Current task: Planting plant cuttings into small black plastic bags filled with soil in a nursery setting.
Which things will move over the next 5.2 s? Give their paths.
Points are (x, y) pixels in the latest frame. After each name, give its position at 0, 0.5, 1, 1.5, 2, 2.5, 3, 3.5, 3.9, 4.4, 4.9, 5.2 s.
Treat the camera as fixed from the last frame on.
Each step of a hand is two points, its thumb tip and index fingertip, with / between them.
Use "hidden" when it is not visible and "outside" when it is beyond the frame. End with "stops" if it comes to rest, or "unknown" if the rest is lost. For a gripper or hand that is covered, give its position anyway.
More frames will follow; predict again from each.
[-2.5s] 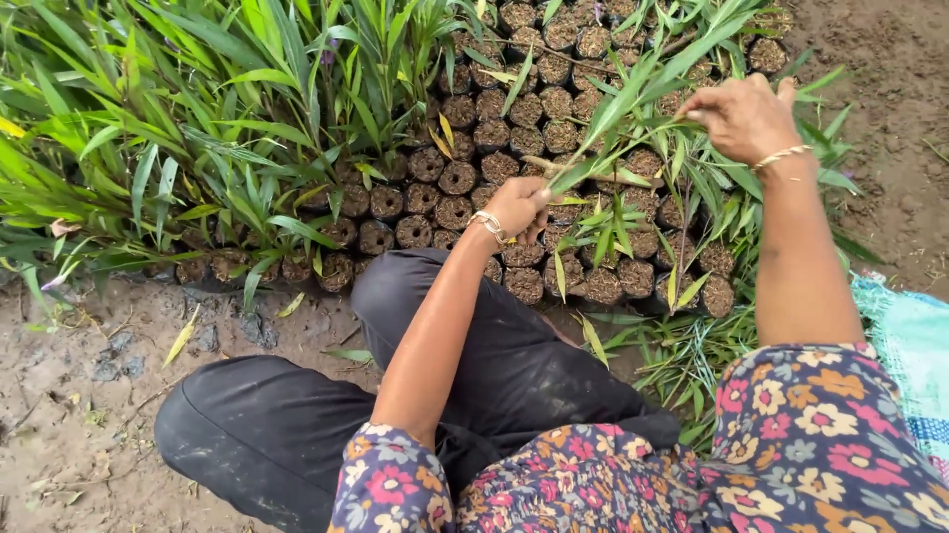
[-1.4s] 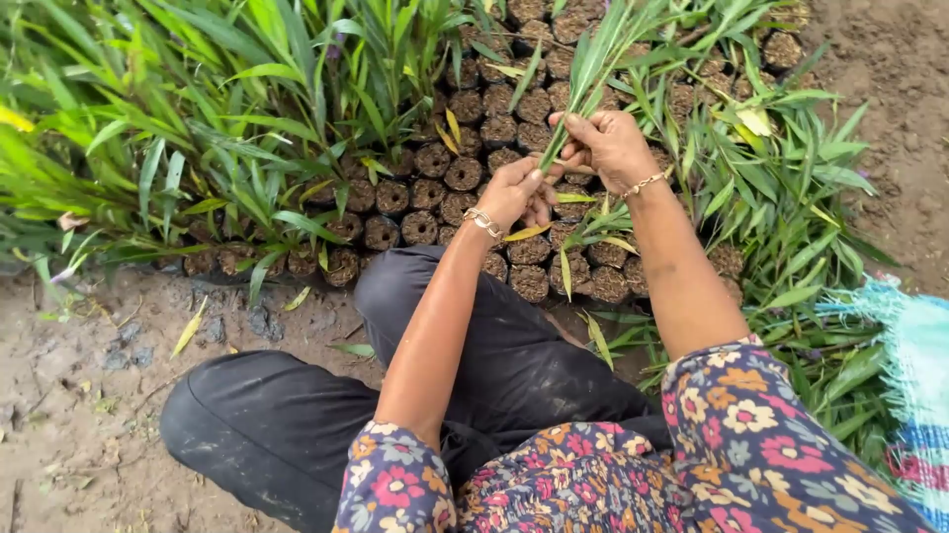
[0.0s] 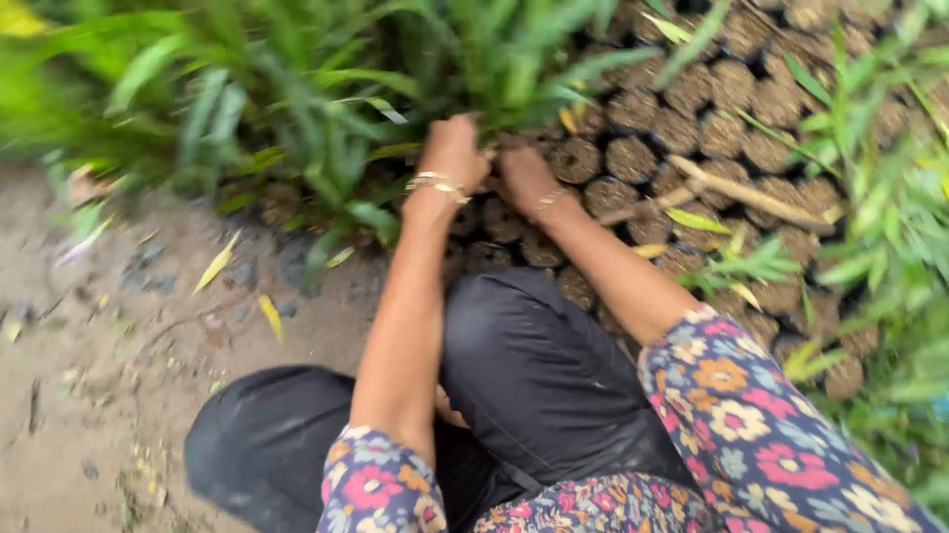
small bunch of leafy green cuttings: (741, 269) (741, 269) (692, 248) (729, 188) (712, 80) (687, 81) (740, 80) (703, 76) (504, 92) (401, 77) (416, 82) (407, 106)
left hand: (494, 151)/(485, 137) (519, 175)/(486, 152) (670, 254)/(666, 242) (701, 228)/(694, 220) (689, 173)/(705, 164) (673, 173)/(694, 158) (704, 183)/(717, 162) (685, 205)/(676, 119) (526, 182)/(510, 152) (399, 147)/(394, 138) (407, 165)/(406, 167) (429, 175)/(400, 180)
right hand: (485, 174)/(494, 171) (533, 177)/(529, 164) (718, 254)/(716, 249) (773, 183)/(785, 160) (930, 59)/(918, 75) (931, 34)/(943, 34) (766, 176)/(764, 158) (694, 191)/(695, 183) (516, 232)/(505, 219) (428, 172)/(441, 176) (440, 181)/(448, 179) (433, 187)/(436, 180)

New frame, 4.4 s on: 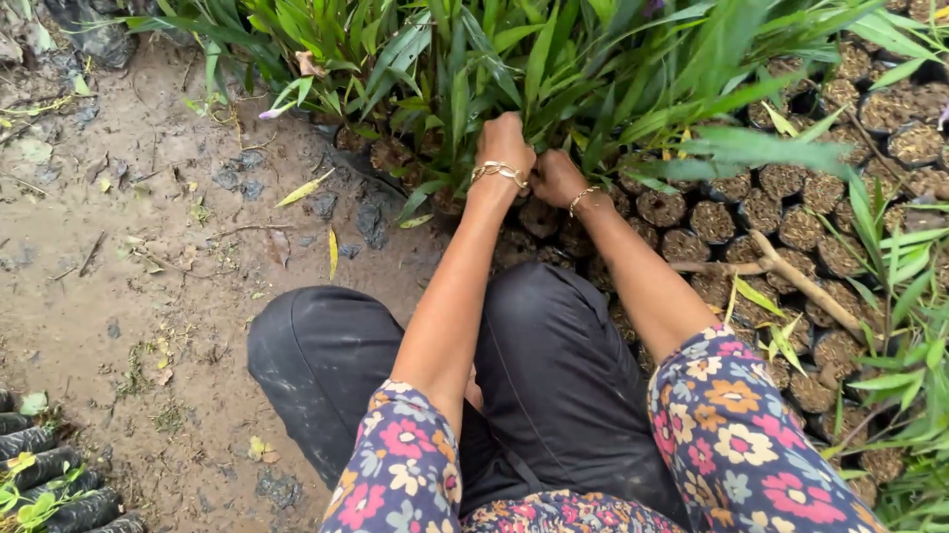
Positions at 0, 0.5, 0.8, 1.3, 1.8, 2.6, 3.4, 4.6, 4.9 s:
small bunch of leafy green cuttings: (541, 89) (550, 96) (548, 116) hidden hidden hidden hidden hidden hidden
bunch of slender green cuttings: hidden hidden hidden (928, 244) outside outside (883, 235) (505, 132) (499, 145)
left hand: (525, 145)/(521, 137) (525, 163)/(522, 165) (548, 177)/(516, 174) (831, 335)/(821, 317) (821, 308)/(817, 322) (825, 322)/(831, 325) (766, 267)/(793, 252) (500, 190)/(488, 187) (493, 199)/(480, 194)
right hand: (532, 178)/(542, 185) (532, 191)/(539, 192) (530, 193)/(534, 188) (902, 289)/(920, 283) (934, 270)/(943, 258) (937, 297)/(937, 299) (845, 249)/(832, 248) (499, 213)/(510, 221) (486, 231)/(496, 215)

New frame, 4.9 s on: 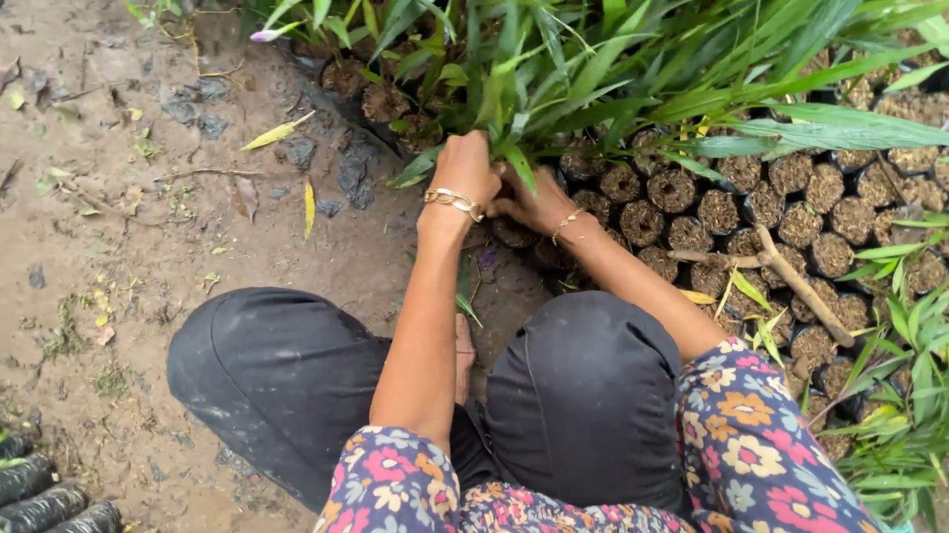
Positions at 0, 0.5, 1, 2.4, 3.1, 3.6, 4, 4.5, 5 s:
bunch of slender green cuttings: (512, 104) (533, 113) hidden hidden hidden hidden hidden hidden hidden
bunch of cuttings with purplish stem and yellow leaves: hidden hidden hidden (915, 280) (889, 223) (911, 243) (925, 273) outside (674, 104)
left hand: (500, 169)/(485, 160) (528, 192)/(501, 172) (918, 410)/(940, 371) (830, 364)/(834, 363) (797, 309)/(794, 309) (794, 313)/(791, 308) (793, 316)/(795, 308) (864, 270)/(932, 248) (556, 191)/(551, 167)
right hand: (488, 205)/(501, 186) (515, 198)/(518, 166) (871, 414)/(866, 443) outside (840, 281)/(846, 278) (856, 348)/(909, 339) (859, 315)/(869, 298) outside (572, 173)/(575, 176)

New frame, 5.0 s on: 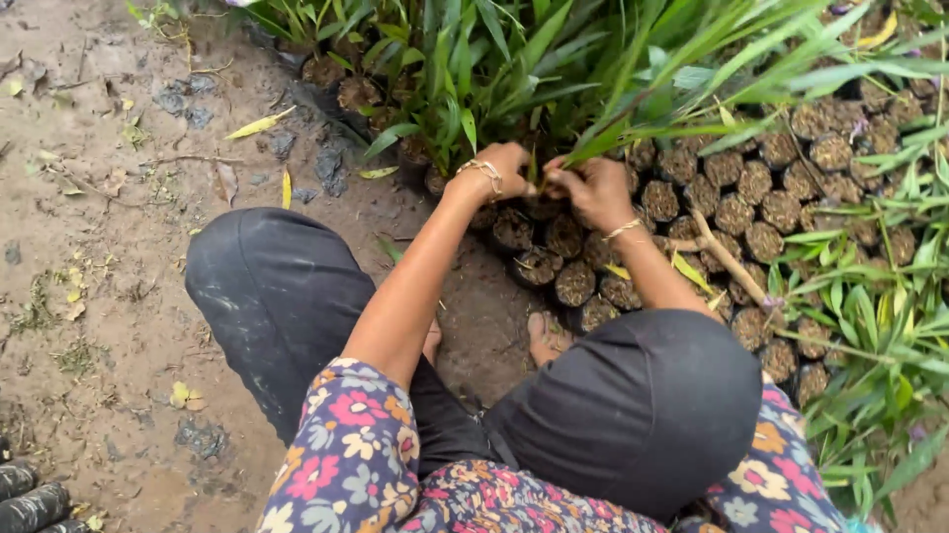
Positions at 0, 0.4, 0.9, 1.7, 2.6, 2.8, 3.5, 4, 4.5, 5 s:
bunch of cuttings with purplish stem and yellow leaves: (638, 111) (591, 89) (555, 93) hidden hidden hidden hidden hidden hidden hidden
long-stemmed cuttings with a lime-green leaf: hidden hidden hidden hidden (853, 245) (852, 252) (861, 208) (886, 205) (917, 218) (907, 197)
left hand: (541, 193)/(536, 174) (549, 151)/(537, 134) (550, 150)/(532, 144) (827, 374)/(833, 336) (755, 334)/(744, 330) (743, 323)/(737, 326) (772, 304)/(780, 312) (777, 307)/(784, 302) (799, 298)/(811, 290) (782, 285)/(803, 251)
right hand: (554, 171)/(557, 176) (524, 177)/(530, 177) (528, 184)/(534, 181) (868, 346)/(859, 350) (917, 420)/(918, 419) (862, 419)/(860, 419) (920, 402)/(915, 385) (931, 329)/(920, 339) (901, 275)/(902, 282) (834, 240)/(838, 228)

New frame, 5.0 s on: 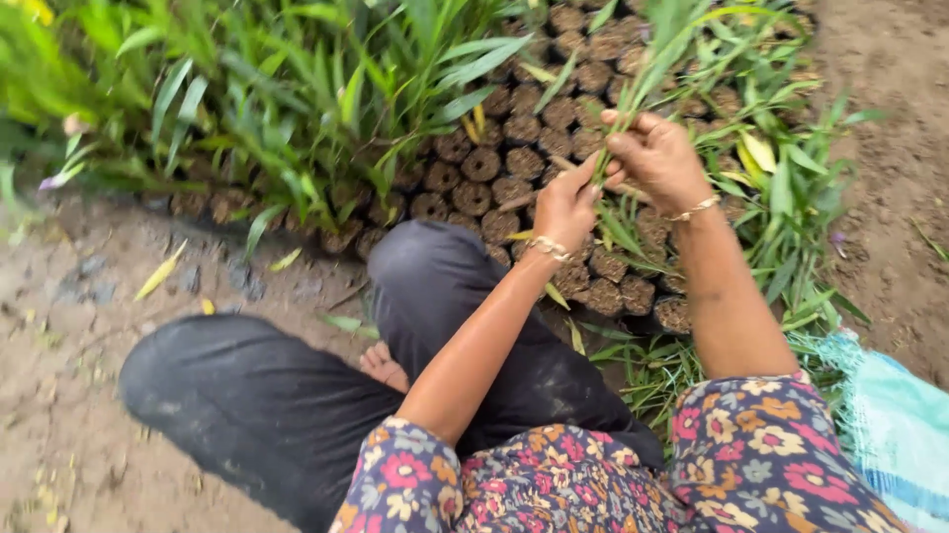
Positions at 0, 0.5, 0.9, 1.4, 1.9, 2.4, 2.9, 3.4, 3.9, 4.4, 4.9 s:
long-stemmed cuttings with a lime-green leaf: (641, 81) (468, 69) (459, 32) (451, 40) (467, 66) (481, 85) stops
green cuttings with a purple flower: hidden hidden hidden hidden hidden hidden (621, 174) (615, 179) (607, 186) (728, 226) (836, 289)
long thin brown-stemmed cutting: hidden hidden hidden hidden hidden hidden (753, 292) (706, 288) (757, 303) (838, 313) (907, 375)
left hand: (595, 191)/(596, 157) (427, 172)/(428, 161) (456, 100)/(444, 74) (465, 90)/(448, 72) (459, 100)/(456, 86) (536, 147)/(531, 102) (612, 222)/(612, 211) (615, 208)/(612, 203) (608, 217)/(609, 213) (714, 268)/(723, 262) (798, 307)/(801, 310)
right hand: (608, 138)/(609, 128) (436, 121)/(439, 120) (450, 119)/(458, 113) (450, 131)/(458, 130) (451, 140)/(460, 146) (633, 137)/(641, 135) (619, 184)/(626, 188) (767, 330)/(758, 320) (822, 328)/(817, 327) (836, 322)/(844, 308) (805, 328)/(841, 310)

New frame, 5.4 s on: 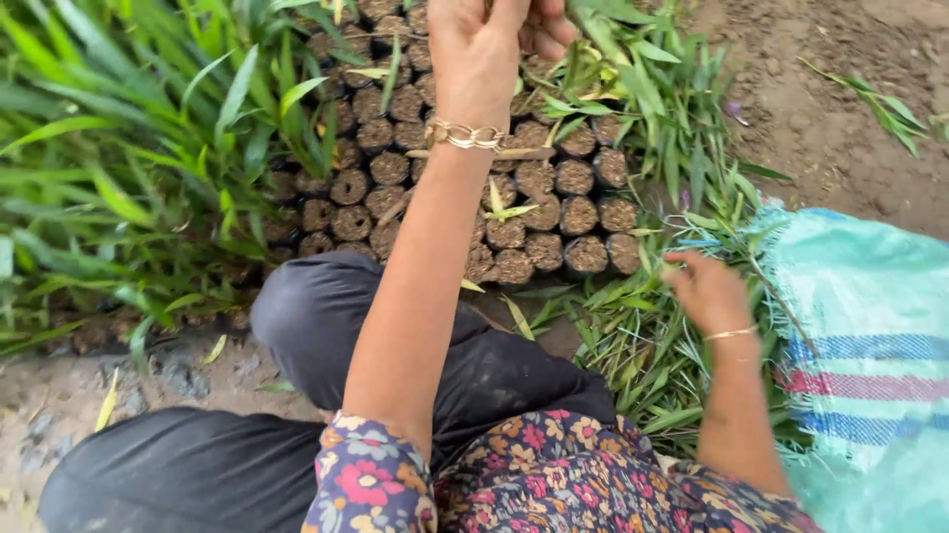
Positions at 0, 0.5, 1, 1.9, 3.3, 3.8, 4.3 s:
green cuttings with a purple flower: (558, 134) (399, 102) (415, 107) (282, 127) hidden hidden hidden
thin cutting with sparse green leaves: hidden hidden hidden hidden hidden (464, 127) (484, 127)
left hand: outside/(549, 1) (425, 142)/(432, 137) (418, 177)/(426, 157) (314, 178)/(294, 162) (306, 203)/(251, 174) (380, 189)/(360, 153) (419, 217)/(433, 220)
right hand: (656, 287)/(655, 268) (530, 94)/(520, 113) (413, 114)/(422, 107) (309, 187)/(318, 189) outside (486, 139)/(503, 160) (553, 127)/(557, 148)

